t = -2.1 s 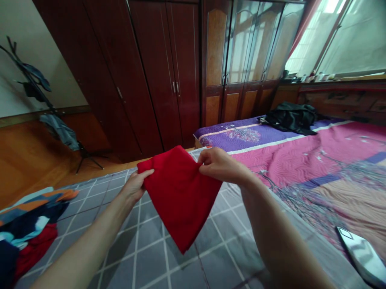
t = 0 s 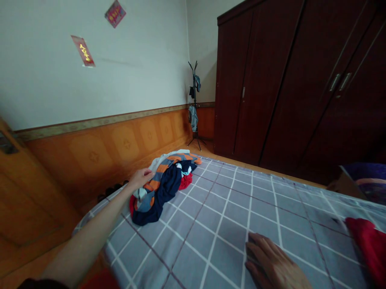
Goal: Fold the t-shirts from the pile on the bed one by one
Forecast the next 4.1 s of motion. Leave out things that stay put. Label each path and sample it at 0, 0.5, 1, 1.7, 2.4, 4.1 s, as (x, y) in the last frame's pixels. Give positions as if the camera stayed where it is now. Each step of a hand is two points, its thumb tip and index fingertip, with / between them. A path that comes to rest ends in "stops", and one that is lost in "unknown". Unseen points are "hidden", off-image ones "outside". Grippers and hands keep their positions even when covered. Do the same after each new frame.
light grey t-shirt with black label: (157, 163) (154, 164) (154, 165) (239, 221) (250, 218) (226, 223)
left hand: (156, 175)/(153, 174) (150, 171)/(148, 175) (152, 166)/(151, 168) outside (213, 169)/(214, 170) (241, 238)/(241, 235)
right hand: (252, 260)/(245, 250) (251, 259)/(245, 247) (251, 260)/(245, 246) (275, 238)/(265, 230) (365, 225)/(370, 220) (281, 226)/(279, 237)

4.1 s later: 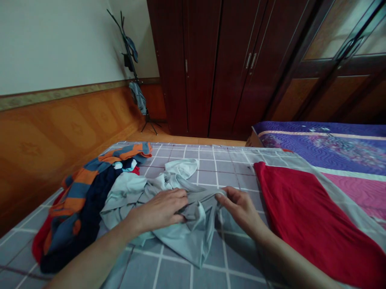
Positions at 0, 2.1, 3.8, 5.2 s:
light grey t-shirt with black label: (172, 210) (130, 194) (194, 46) hidden
right hand: (215, 193)/(216, 201) (215, 155)/(219, 154) unknown

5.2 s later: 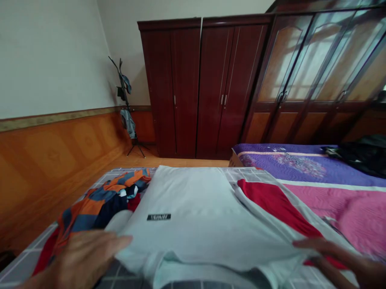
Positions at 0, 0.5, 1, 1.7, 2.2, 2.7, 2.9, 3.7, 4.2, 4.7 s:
light grey t-shirt with black label: hidden hidden (190, 243) (188, 226) (186, 219) (193, 211) (193, 208) (193, 208) (192, 211) (192, 212)

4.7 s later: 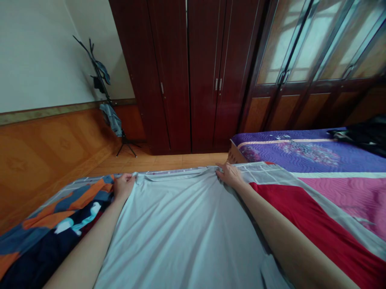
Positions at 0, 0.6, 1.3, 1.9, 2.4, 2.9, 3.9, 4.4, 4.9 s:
light grey t-shirt with black label: (184, 233) (184, 236) (182, 238) (184, 240) (185, 242) (183, 242) (183, 254) stops
right hand: (217, 171)/(217, 165) (221, 167)/(223, 168) (224, 172)/(225, 172) (232, 183)/(233, 184) (236, 188)/(234, 185) (224, 174)/(226, 171) (205, 178)/(205, 172) (204, 181)/(207, 171) (207, 179)/(210, 171)

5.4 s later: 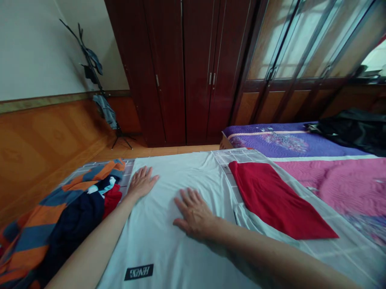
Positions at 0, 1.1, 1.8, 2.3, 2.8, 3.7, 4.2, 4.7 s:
light grey t-shirt with black label: (178, 229) (178, 229) (176, 225) (173, 236) (174, 238) (176, 229) (173, 235) (173, 249)
left hand: (156, 177)/(150, 168) (152, 174)/(149, 166) (136, 178)/(133, 175) (118, 219)/(119, 203) (81, 247)/(75, 258) (109, 242)/(112, 222) outside outside
right hand: (177, 219)/(179, 197) (199, 181)/(203, 170) (203, 184)/(205, 172) (201, 183)/(204, 172) (201, 182)/(203, 173) (202, 184)/(205, 173) (199, 234)/(189, 213) (286, 259)/(288, 237)

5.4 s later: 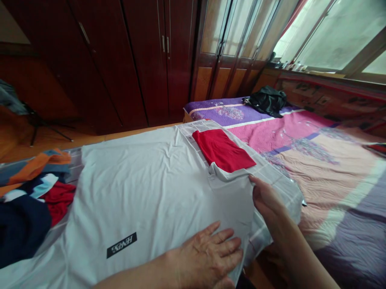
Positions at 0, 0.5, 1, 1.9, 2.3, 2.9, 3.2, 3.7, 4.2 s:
light grey t-shirt with black label: (154, 209) (153, 210) (152, 210) (150, 210) (147, 207) (144, 207) (143, 207) (139, 209) (139, 209)
left hand: outside/(243, 255) outside/(248, 264) (234, 276)/(235, 233) (194, 209)/(188, 178) (188, 201)/(196, 187) (181, 201)/(190, 178) (180, 200)/(190, 178) (180, 199)/(190, 178) (183, 203)/(194, 183)
right hand: (248, 177)/(249, 179) (240, 184)/(242, 181) unknown

